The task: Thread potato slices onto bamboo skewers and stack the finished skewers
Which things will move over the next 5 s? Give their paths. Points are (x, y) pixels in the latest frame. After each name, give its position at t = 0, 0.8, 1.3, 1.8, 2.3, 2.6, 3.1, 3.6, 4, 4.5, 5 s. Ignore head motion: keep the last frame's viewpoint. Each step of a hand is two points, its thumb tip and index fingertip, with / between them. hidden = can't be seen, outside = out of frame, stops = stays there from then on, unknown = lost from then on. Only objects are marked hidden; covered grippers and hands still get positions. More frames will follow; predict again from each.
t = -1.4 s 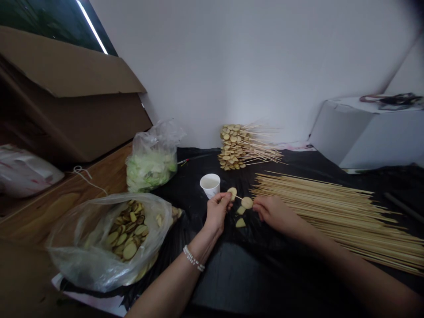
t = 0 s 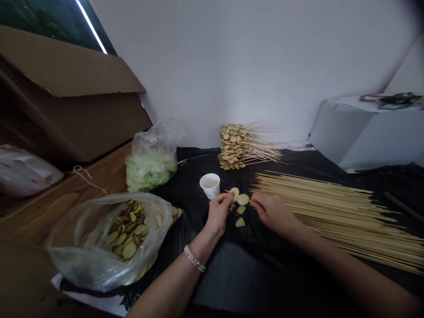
bamboo skewer with potato: (243, 200) (242, 201) (244, 196) (243, 201) (243, 202) (241, 202) (247, 190) (232, 206) (243, 194) (245, 191) (250, 190)
oval potato slice: (234, 193) (226, 194) (230, 189) (229, 192) (229, 193) (233, 195) (239, 183) (223, 200) (233, 187) (237, 183) (240, 186)
small bunch of potato slices: hidden hidden hidden hidden hidden hidden (229, 205) (236, 214) (241, 207) (236, 206) (224, 202)
left hand: (235, 194)/(234, 198) (245, 201)/(239, 203) (231, 189)/(232, 193) (232, 192)/(231, 197) (234, 193)/(234, 199) (238, 194)/(238, 199) (222, 191)/(237, 191) (233, 195)/(248, 195) (229, 190)/(246, 193) (239, 198)/(237, 193) (227, 190)/(226, 189)
right hand: (253, 202)/(254, 211) (251, 205)/(252, 213) (253, 200)/(254, 208) (251, 204)/(251, 214) (250, 206)/(250, 214) (250, 205)/(249, 213) (253, 196)/(254, 203) (236, 221)/(241, 220) (246, 202)/(246, 204) (248, 198)/(247, 200) (259, 194)/(256, 200)

